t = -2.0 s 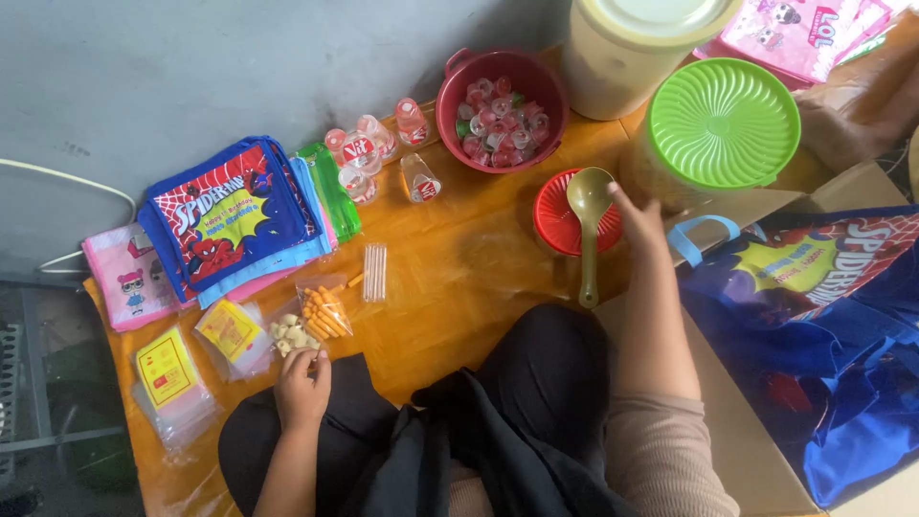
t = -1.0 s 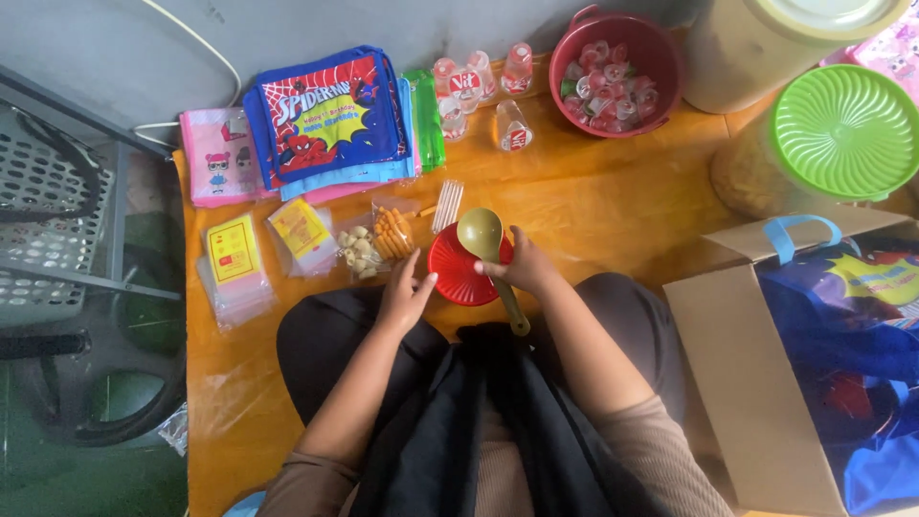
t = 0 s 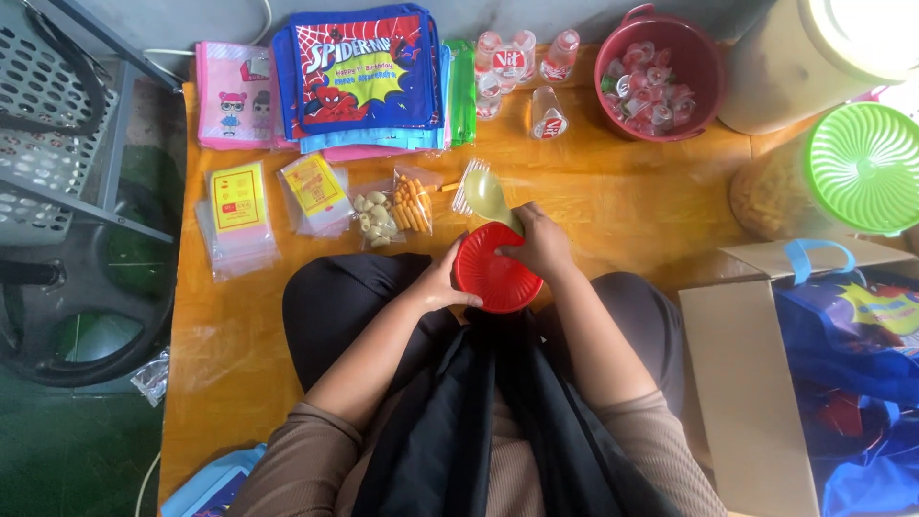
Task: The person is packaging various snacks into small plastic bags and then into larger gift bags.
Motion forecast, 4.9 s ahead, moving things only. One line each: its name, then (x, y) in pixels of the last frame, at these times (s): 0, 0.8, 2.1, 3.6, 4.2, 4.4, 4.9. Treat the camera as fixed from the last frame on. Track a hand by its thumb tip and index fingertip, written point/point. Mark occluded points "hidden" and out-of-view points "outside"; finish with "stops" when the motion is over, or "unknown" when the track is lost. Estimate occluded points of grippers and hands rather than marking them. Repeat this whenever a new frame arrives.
red ribbed lid: (498, 267) (601, 225) (610, 228) stops
olive green scoop: (497, 205) (597, 214) (512, 230) (534, 266) stops
small clear zip bag: hidden hidden (325, 205) (475, 259) (477, 291) (477, 286) (486, 301)
left hand: (487, 307)/(465, 233) (466, 256)/(460, 253) (320, 194)/(324, 189) (479, 282)/(476, 277) (483, 297)/(477, 300) (462, 286)/(456, 298) (505, 341)/(492, 263)
right hand: (504, 254)/(513, 216) (590, 251)/(609, 231) (523, 253)/(526, 237) (476, 279)/(479, 276) (481, 290)/(480, 281) (490, 271)/(494, 267) (494, 289)/(488, 280)

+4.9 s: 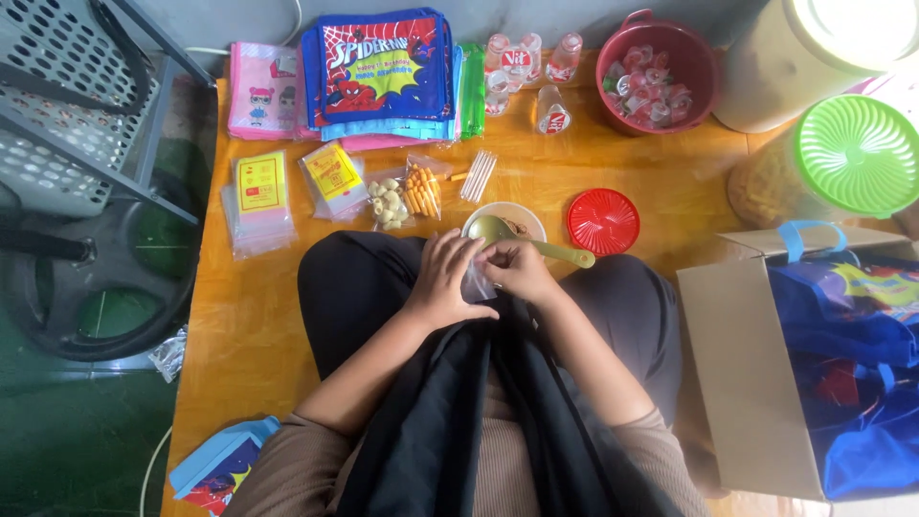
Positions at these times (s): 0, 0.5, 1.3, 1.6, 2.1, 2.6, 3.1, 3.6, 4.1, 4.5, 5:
olive green scoop: (526, 241) (526, 241) (526, 241) (526, 241) (526, 241) (526, 241) (526, 241) (484, 256) (472, 270) (449, 258) (456, 266)
small clear zip bag: (478, 279) (536, 295) (621, 322) (557, 344) (505, 339) (463, 330) (446, 309) (409, 280) (381, 300) stops
left hand: (496, 317)/(483, 239) (561, 323)/(545, 270) (621, 292)/(627, 290) (547, 350)/(563, 315) (495, 353)/(520, 310) (463, 366)/(484, 318) (454, 338)/(466, 296) (428, 280)/(410, 245) (384, 283)/(387, 266) (384, 289)/(391, 271) (375, 291)/(389, 266)
right hand: (487, 269)/(481, 261) (552, 283)/(554, 260) (650, 322)/(649, 305) (568, 363)/(563, 355) (505, 365)/(513, 368) (447, 363)/(457, 361) (450, 343)/(451, 334) (494, 266)/(488, 225) (505, 278)/(490, 251) (470, 257)/(464, 234) (467, 260)/(464, 272)

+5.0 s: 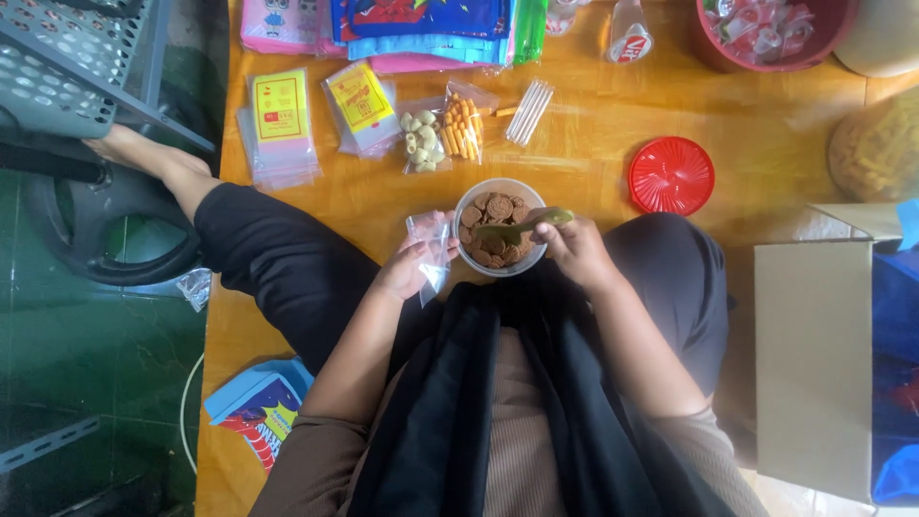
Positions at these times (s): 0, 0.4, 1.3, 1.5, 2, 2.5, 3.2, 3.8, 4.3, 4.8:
olive green scoop: (523, 227) (546, 219) (558, 222) (510, 249) (543, 224) (534, 232) (511, 246) (508, 238) (507, 240) (494, 251)
small clear zip bag: (429, 254) (429, 253) (461, 241) (461, 246) (424, 238) (429, 240) (464, 249) (441, 241) (437, 243) (439, 253)
left hand: (425, 243)/(440, 213) (424, 242)/(436, 210) (475, 264)/(461, 211) (481, 265)/(465, 217) (444, 246)/(420, 204) (447, 248)/(424, 204) (477, 271)/(466, 223) (460, 254)/(443, 213) (458, 250)/(439, 212) (450, 247)/(442, 219)
right hand: (538, 221)/(531, 234) (578, 197)/(559, 198) (576, 228)/(568, 218) (513, 263)/(514, 252) (572, 217)/(558, 220) (569, 207)/(554, 222) (518, 263)/(518, 246) (517, 240)/(522, 247) (521, 234)/(519, 245) (495, 255)/(501, 256)

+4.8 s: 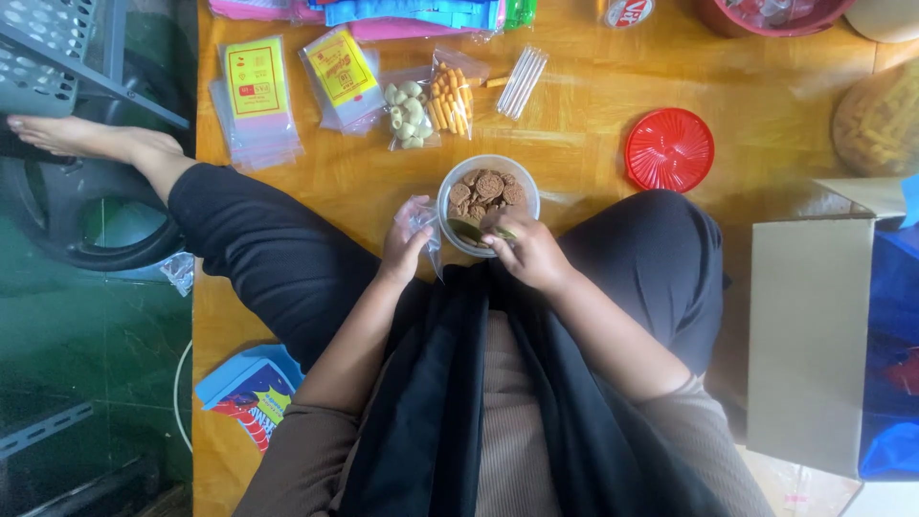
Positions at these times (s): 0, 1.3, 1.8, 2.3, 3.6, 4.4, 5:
olive green scoop: (481, 233) (539, 190) (555, 188) (485, 237) (538, 195) (546, 200) (530, 211)
left hand: (437, 227)/(429, 197) (451, 238)/(444, 207) (454, 235)/(440, 202) (456, 239)/(438, 209) (431, 217)/(430, 190) (416, 212)/(425, 195) (411, 213)/(423, 195)
right hand: (481, 237)/(488, 238) (575, 174)/(562, 179) (610, 171)/(597, 180) (479, 249)/(479, 246) (547, 204)/(541, 211) (568, 204)/(558, 220) (549, 196)/(540, 210)

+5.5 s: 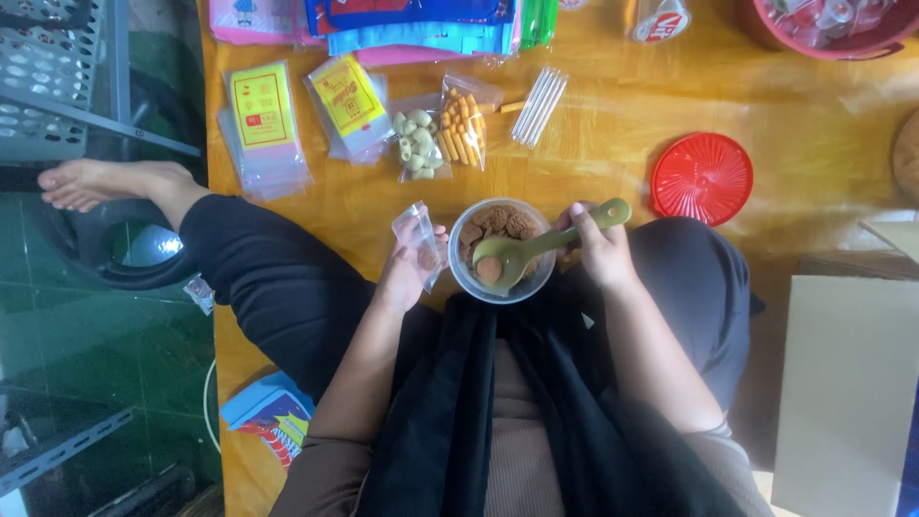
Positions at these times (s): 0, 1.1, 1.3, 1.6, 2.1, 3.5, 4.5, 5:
clear cookie tub: (501, 250) (501, 250) (501, 250) (501, 250) (501, 250) (670, 153) (623, 146) (623, 146)
olive green scoop: (546, 244) hidden hidden hidden outside (907, 421) (845, 132) outside
small clear zip bag: (419, 243) (466, 286) (467, 296) (471, 299) (437, 298) (505, 330) (486, 186) (483, 181)
left hand: (403, 247)/(420, 217) (419, 243)/(480, 245) (420, 263)/(489, 262) (430, 267)/(491, 264) (387, 276)/(455, 259) (497, 323)/(495, 323) (473, 170)/(489, 158) (471, 178)/(477, 156)
right hand: (578, 207)/(561, 226) (640, 213)/(612, 216) (629, 225)/(606, 226) (597, 287)/(588, 282) (582, 213)/(588, 213) (721, 166)/(725, 144) (736, 119)/(721, 140) (847, 163)/(817, 170)

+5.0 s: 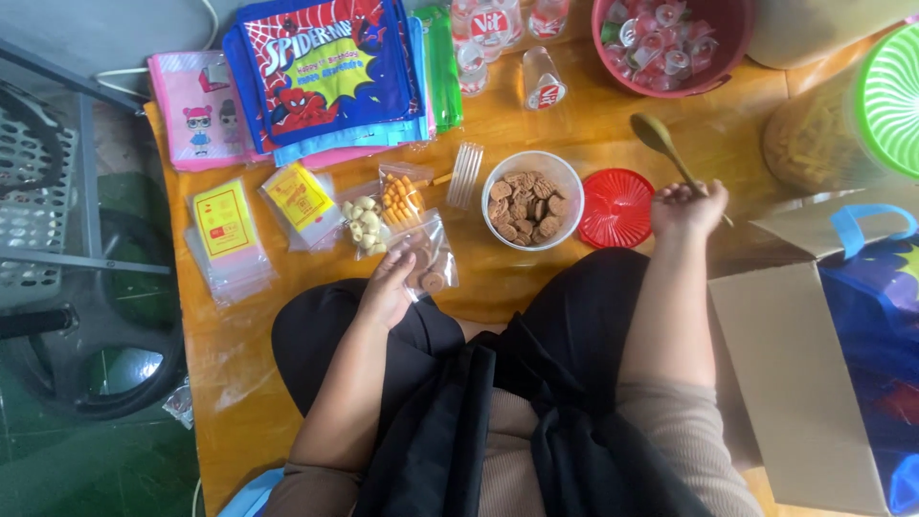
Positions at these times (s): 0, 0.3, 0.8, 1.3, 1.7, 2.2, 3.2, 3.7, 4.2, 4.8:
red ribbed lid: (615, 208) (615, 208) (615, 208) (612, 216) (580, 167) (533, 202) (529, 204) (646, 152) (746, 131) (737, 158)
clear cookie tub: (531, 201) (531, 201) (531, 201) (531, 201) (531, 201) (531, 201) (531, 201) (640, 159) (729, 140) (722, 165)
olive green scoop: (675, 158) (664, 154) (633, 149) stops
left hand: (411, 254)/(414, 234) (404, 254)/(406, 244) (400, 254)/(402, 252) (406, 250)/(405, 246) (420, 254)/(418, 247) (429, 260)/(432, 249) (433, 264)/(436, 252) (425, 257)/(429, 243) stops
right hand: (723, 179)/(702, 189) (691, 164)/(679, 175) (670, 162)/(650, 162) (599, 216)/(645, 187) (594, 195)/(588, 180) (517, 260)/(525, 230) (561, 179)/(597, 157) (696, 156)/(696, 175) (751, 163)/(737, 180) (618, 153)/(643, 145)

